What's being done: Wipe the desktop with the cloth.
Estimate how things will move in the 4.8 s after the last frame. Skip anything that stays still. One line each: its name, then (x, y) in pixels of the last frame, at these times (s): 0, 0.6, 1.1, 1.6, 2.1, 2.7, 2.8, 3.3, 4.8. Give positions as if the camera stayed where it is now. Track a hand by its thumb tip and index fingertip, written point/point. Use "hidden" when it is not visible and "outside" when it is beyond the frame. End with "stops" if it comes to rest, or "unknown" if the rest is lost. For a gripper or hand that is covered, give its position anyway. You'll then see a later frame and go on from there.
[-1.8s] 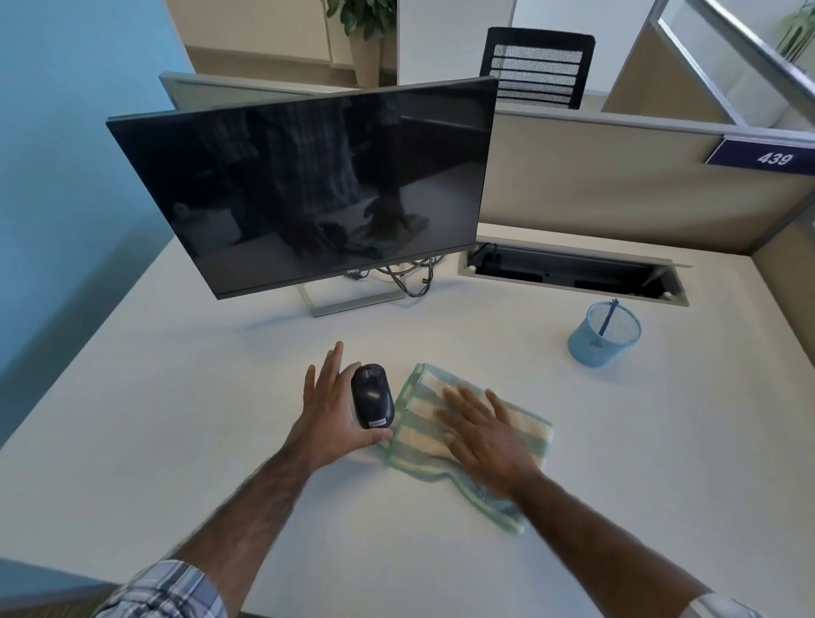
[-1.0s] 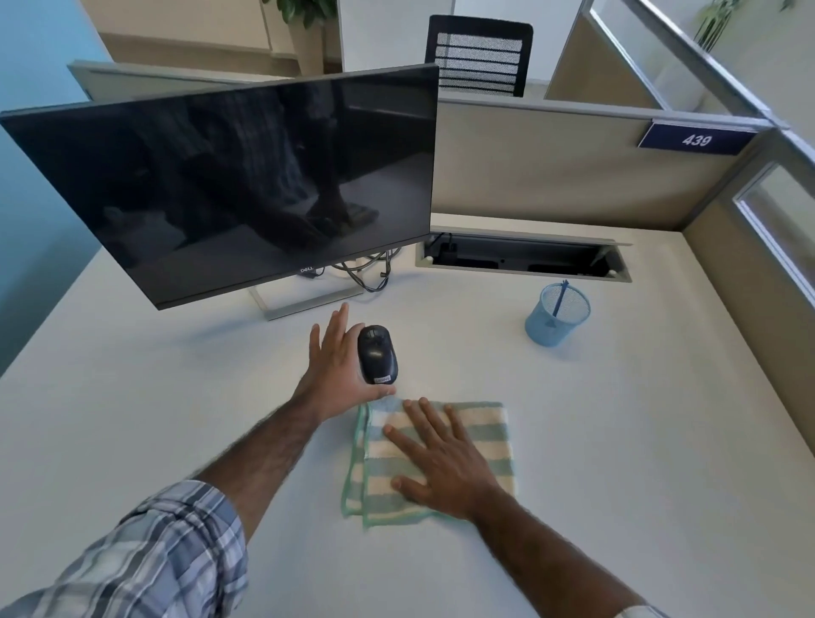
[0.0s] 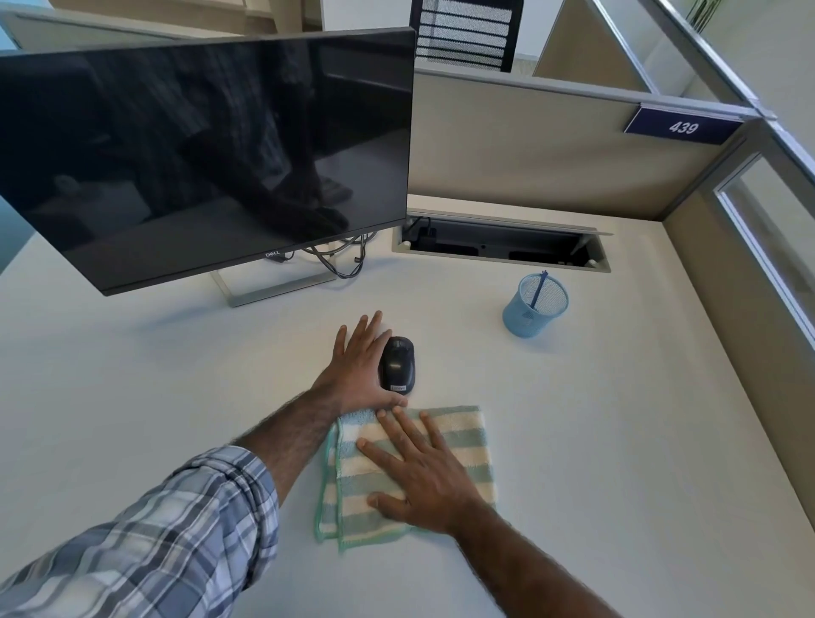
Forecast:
green and cream striped cloth: (406, 474) (403, 475) (401, 480) (407, 481) (442, 562) (517, 614) outside (712, 567) outside
left hand: (407, 402)/(387, 329) (377, 449)/(381, 407) (384, 473)/(381, 422) (375, 477)/(362, 426) (351, 520)/(330, 466) (356, 522)/(334, 476) (356, 523)/(333, 476) (359, 531)/(331, 477) (395, 529)/(373, 476)
right hand: (370, 489)/(366, 434) (398, 465)/(396, 421) (393, 502)/(400, 431) (382, 499)/(378, 442) (431, 610)/(407, 522) outside/(484, 608) outside (698, 587)/(690, 539) outside

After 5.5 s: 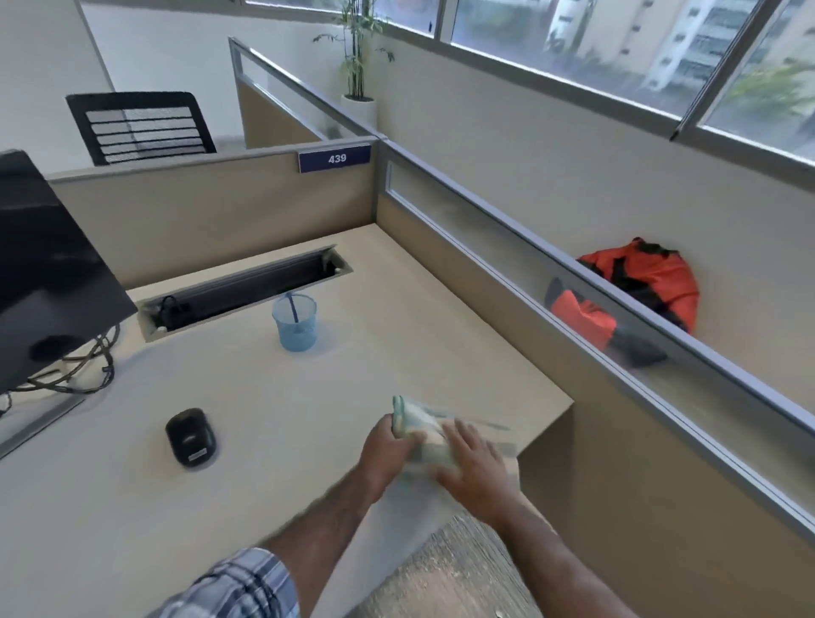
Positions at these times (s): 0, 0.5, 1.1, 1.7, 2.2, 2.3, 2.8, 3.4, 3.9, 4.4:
green and cream striped cloth: (448, 442) (433, 456) (461, 401) (478, 373) (434, 411) (426, 431) (438, 515) (498, 426) (483, 407) (479, 389)
left hand: (418, 436)/(414, 429) (391, 427)/(388, 388) (450, 406)/(451, 376) (452, 371)/(461, 346) (417, 435)/(406, 401) (414, 457)/(399, 418) (416, 574)/(422, 523) (444, 433)/(459, 423) (455, 381)/(452, 383) (469, 374)/(470, 350)
right hand: (434, 465)/(445, 425) (421, 476)/(434, 435) (453, 418)/(471, 390) (456, 393)/(474, 359) (426, 441)/(429, 397) (423, 453)/(423, 413) (453, 559)/(437, 516) (501, 456)/(503, 430) (472, 407)/(478, 389) (475, 389)/(486, 370)

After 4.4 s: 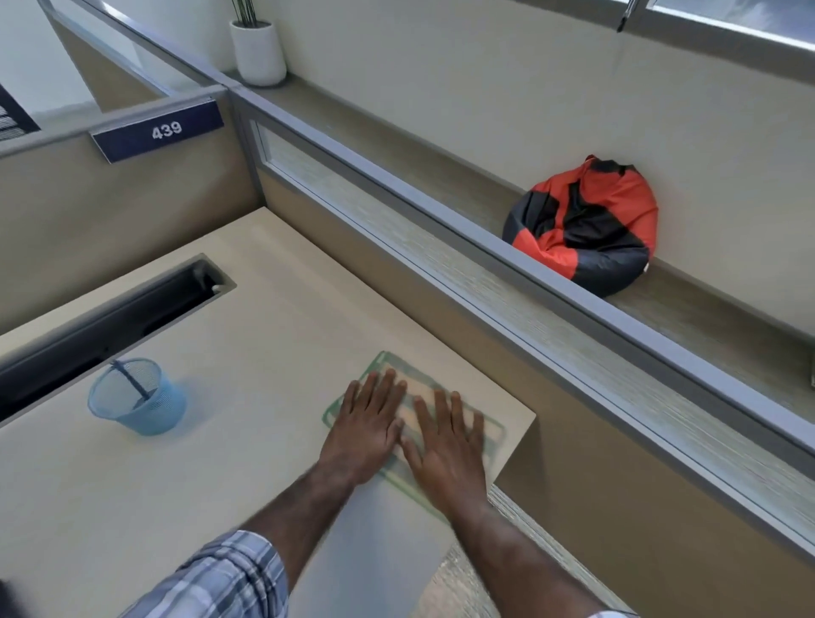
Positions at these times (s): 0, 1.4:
green and cream striped cloth: (415, 431) (430, 400)
left hand: (398, 415)/(398, 378) (358, 417)/(341, 375)
right hand: (408, 435)/(422, 399) (377, 411)/(393, 369)

